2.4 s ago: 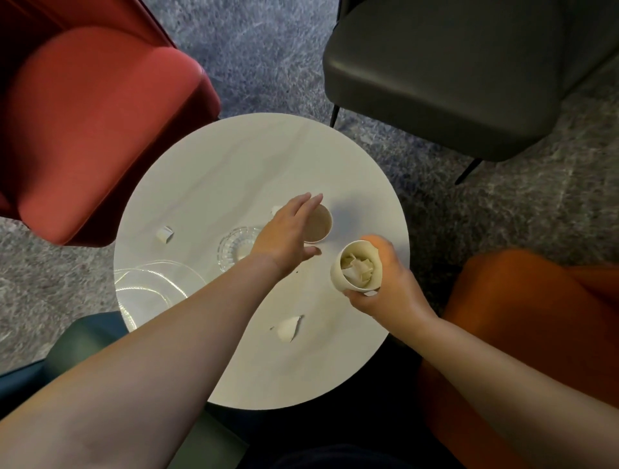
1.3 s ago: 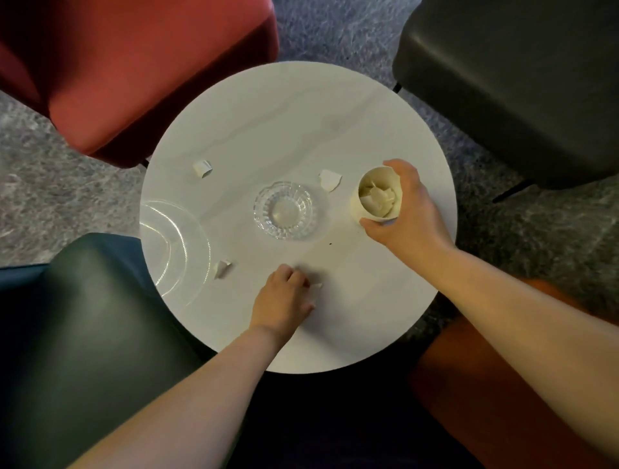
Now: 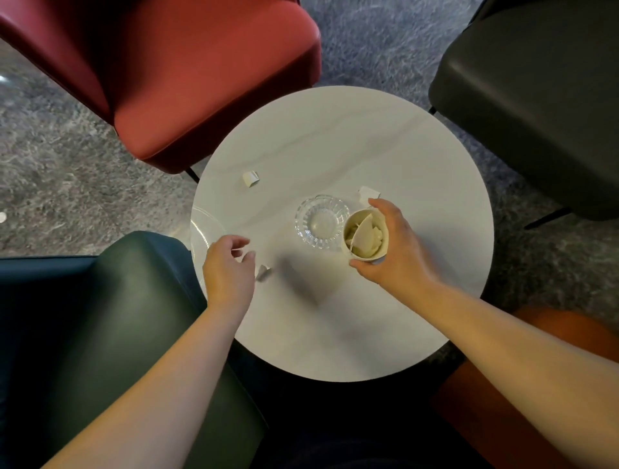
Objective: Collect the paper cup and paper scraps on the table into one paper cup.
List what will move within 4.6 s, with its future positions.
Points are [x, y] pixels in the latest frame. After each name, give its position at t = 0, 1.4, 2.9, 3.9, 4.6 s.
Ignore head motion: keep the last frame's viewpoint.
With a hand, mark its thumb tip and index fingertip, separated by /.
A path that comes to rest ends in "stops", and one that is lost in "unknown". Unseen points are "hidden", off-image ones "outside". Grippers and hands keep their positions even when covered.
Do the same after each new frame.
white paper cup with scraps: [366, 236] [368, 233] [421, 233] [418, 237] [417, 239]
large curved white paper scrap: [364, 235] [369, 226] [437, 221] [441, 230] hidden
flat white paper scrap: [368, 194] [368, 194] [368, 194] [423, 190] hidden
left hand: [251, 250]/[247, 240] [291, 193]/[291, 182] [364, 197]/[365, 182] [419, 198]/[429, 185] [424, 252]/[415, 241]
right hand: [347, 264]/[369, 202] [348, 257]/[377, 203] [397, 254]/[431, 207] [395, 263]/[428, 206] [400, 259]/[422, 208]

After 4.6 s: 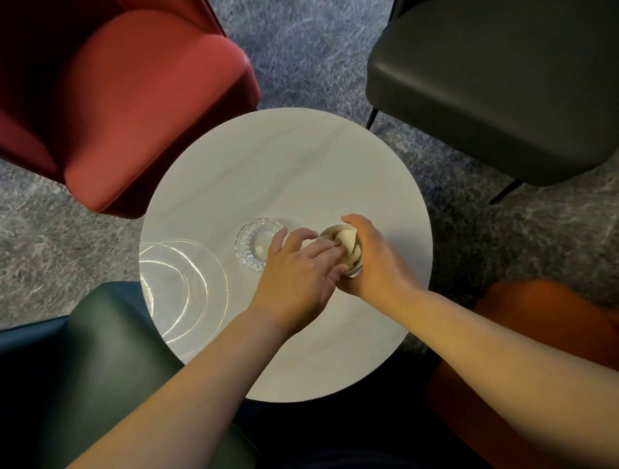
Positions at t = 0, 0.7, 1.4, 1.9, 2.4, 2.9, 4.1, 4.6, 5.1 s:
white paper cup with scraps: [341, 250] [344, 245] [381, 127] [391, 21] outside outside outside outside outside
left hand: [339, 264]/[337, 253] [264, 278]/[263, 256] [291, 202]/[276, 177] [313, 140]/[283, 121] [321, 81]/[292, 66] outside outside outside outside
right hand: [330, 272]/[339, 219] [331, 271]/[349, 220] [362, 164]/[384, 93] [385, 64]/outside [391, 1]/outside outside outside outside outside

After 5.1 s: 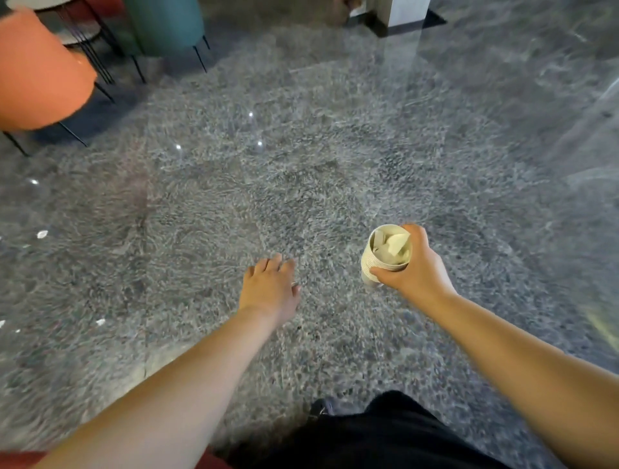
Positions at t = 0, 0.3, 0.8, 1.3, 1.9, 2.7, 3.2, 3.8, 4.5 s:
white paper cup with scraps: [387, 250] [376, 175] [360, 83] [341, 32] outside outside outside outside outside
left hand: [298, 279]/[290, 252] [302, 196]/[296, 179] [304, 100]/[297, 91] [297, 42]/[293, 36] outside outside outside outside outside
right hand: [369, 268]/[395, 228] [360, 177]/[383, 142] [348, 73]/[362, 47] [327, 18]/outside outside outside outside outside outside

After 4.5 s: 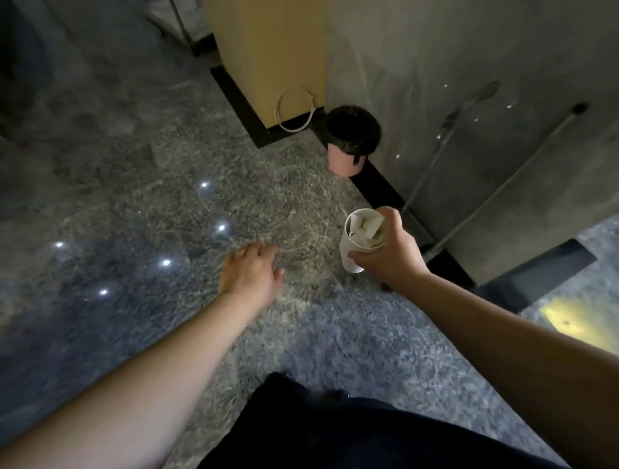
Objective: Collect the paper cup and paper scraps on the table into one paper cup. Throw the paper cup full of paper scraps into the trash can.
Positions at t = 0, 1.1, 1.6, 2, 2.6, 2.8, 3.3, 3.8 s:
white paper cup with scraps: [364, 234] [361, 64] [364, 67] [359, 118] [349, 141] [344, 142] [344, 142] hidden
left hand: [280, 265]/[272, 240] [312, 66]/[312, 55] [325, 66]/[330, 56] [328, 115]/[333, 106] [328, 122]/[334, 111] [328, 113]/[333, 104] [338, 71]/[345, 68] [367, 72]/[376, 73]
right hand: [347, 250]/[370, 212] [344, 47]/[361, 32] [349, 50]/[367, 37] [347, 103]/[363, 97] [345, 126]/[363, 127] [354, 123]/[361, 121] [370, 90]/[371, 89] [383, 123]/[385, 121]

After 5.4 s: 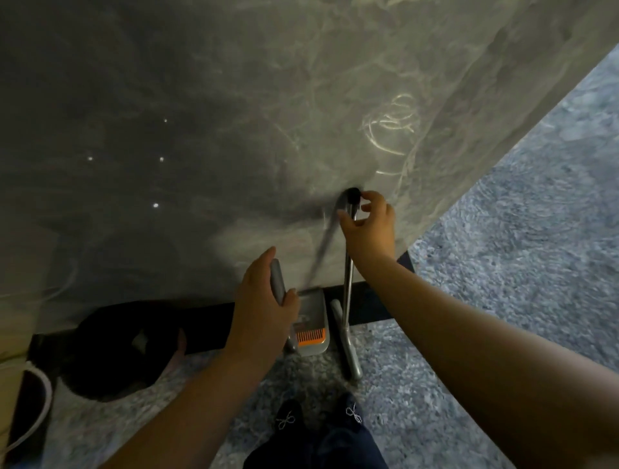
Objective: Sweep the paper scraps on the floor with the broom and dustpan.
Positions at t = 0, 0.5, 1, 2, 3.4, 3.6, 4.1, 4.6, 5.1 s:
gray dustpan with orange comb: [309, 324] [308, 329] [258, 394] outside outside outside hidden hidden hidden
gray broom with metal handle: [346, 327] [349, 335] [318, 388] outside outside outside hidden hidden hidden
left hand: [292, 288]/[273, 244] [283, 303]/[265, 259] [250, 351]/[257, 299] outside/[250, 457] outside unknown
right hand: [340, 210]/[360, 193] [355, 230]/[368, 223] [342, 339]/[349, 341] outside outside outside unknown

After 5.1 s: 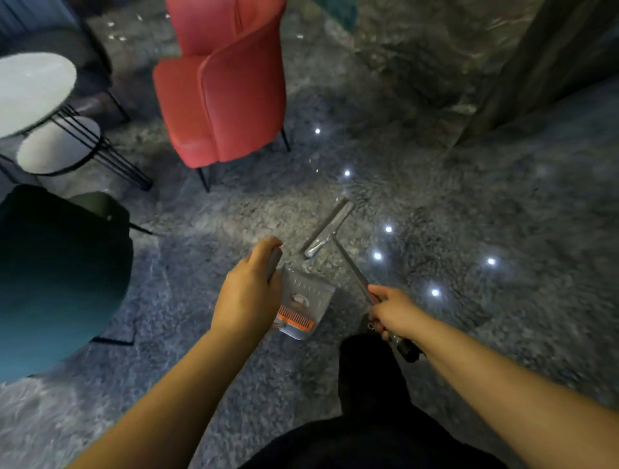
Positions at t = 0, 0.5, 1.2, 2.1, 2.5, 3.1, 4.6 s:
gray dustpan with orange comb: [302, 305] [363, 133] [363, 23] outside outside outside outside
gray broom with metal handle: [330, 231] [376, 108] [380, 7] outside outside outside outside
left hand: [279, 264]/[276, 234] [333, 109]/[332, 88] [346, 4]/outside outside outside outside outside
right hand: [375, 310]/[363, 289] [409, 161]/[409, 161] [404, 62]/[400, 58] outside outside outside outside

